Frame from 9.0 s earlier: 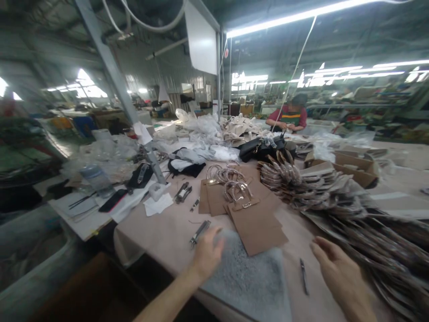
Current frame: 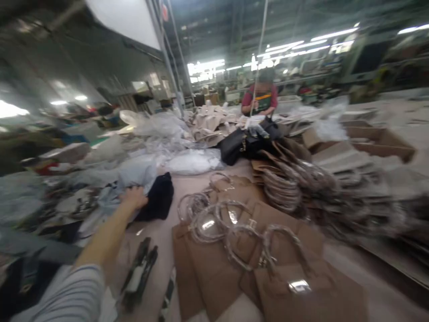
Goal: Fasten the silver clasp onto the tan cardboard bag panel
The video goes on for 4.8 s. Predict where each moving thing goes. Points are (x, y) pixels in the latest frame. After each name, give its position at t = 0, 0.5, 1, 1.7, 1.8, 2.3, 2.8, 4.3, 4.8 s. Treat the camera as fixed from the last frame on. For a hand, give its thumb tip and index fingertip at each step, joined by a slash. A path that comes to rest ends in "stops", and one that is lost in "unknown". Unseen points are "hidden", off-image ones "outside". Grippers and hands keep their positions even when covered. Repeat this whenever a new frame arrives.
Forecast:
tan bag panel with handle and silver clasp: (312, 300) (312, 300) (291, 288) (300, 309) outside outside outside hidden hidden
tan bag panel with handle and silver clasp: (282, 241) (282, 241) (282, 241) (282, 241) (282, 241) (282, 241) (282, 241) (282, 241) (300, 266)
left hand: (149, 196)/(145, 193) (188, 267)/(184, 243) outside outside outside outside outside outside outside/(308, 315)

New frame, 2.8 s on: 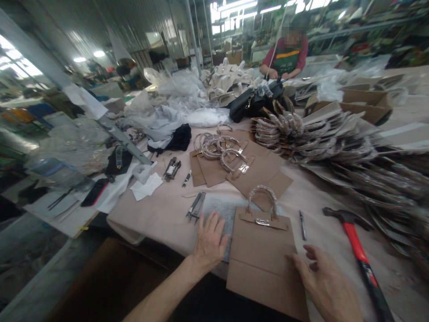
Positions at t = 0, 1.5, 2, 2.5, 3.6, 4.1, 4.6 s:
tan bag panel with handle and silver clasp: (263, 257) hidden hidden (266, 233) hidden (264, 213) (261, 210)
metal punch tool: (198, 207) (198, 207) (198, 207) (198, 207) (198, 207) (198, 207) (199, 198)
tan bag panel with handle and silver clasp: (260, 177) (260, 177) (265, 176) (266, 168) stops
left hand: (227, 234)/(227, 220) (228, 221)/(227, 210) (253, 195)/(256, 182) (246, 151)/(245, 153) (236, 240)/(237, 226) (182, 204)/(184, 205) (202, 203)/(198, 201)

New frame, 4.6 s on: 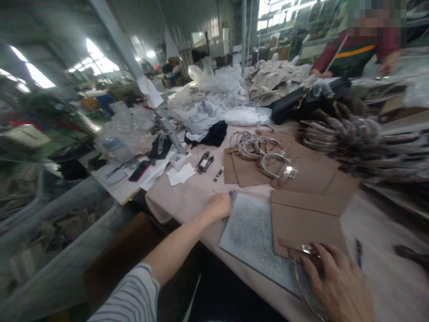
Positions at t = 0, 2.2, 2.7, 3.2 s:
metal punch tool: (232, 198) (254, 220) (254, 220) (255, 213)

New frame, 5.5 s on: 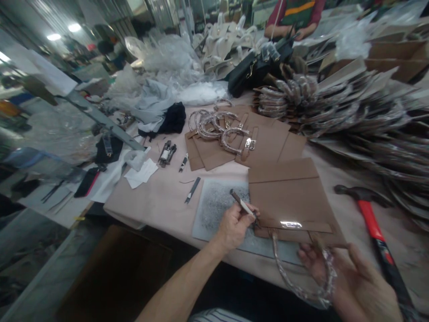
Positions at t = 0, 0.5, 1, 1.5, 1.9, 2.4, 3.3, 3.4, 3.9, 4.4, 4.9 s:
tan bag panel with handle and silver clasp: (292, 201) (322, 238) (318, 232) (294, 217) (292, 217) (293, 217) (288, 217) stops
metal punch tool: (243, 205) (243, 198) (242, 215) (241, 198) (238, 203) (240, 207) (241, 203) (243, 207) (244, 208) (247, 211) (247, 215)
left hand: (257, 215)/(255, 210) (260, 211)/(257, 209) (260, 226)/(260, 222) (265, 216)/(260, 215) (264, 225)/(261, 222) (265, 233)/(263, 228) (259, 228)/(260, 225) (258, 229)/(260, 225) (256, 231)/(258, 226) (254, 231)/(259, 226) (255, 235)/(259, 228)

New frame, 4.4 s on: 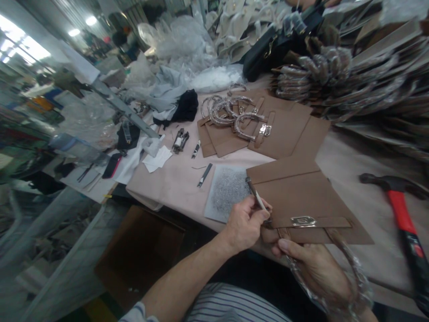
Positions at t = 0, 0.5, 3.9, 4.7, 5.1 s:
tan bag panel with handle and silver clasp: (302, 201) (303, 201) (297, 186) (301, 183) (297, 182)
red and black claw hammer: (404, 225) (404, 225) hidden (418, 214) (407, 233)
metal punch tool: (258, 199) (259, 202) (277, 195) (276, 200) (273, 199)
left hand: (266, 212)/(271, 208) (267, 215)/(272, 208) (275, 205)/(279, 204) (274, 205)/(282, 197) (277, 205)/(282, 198)

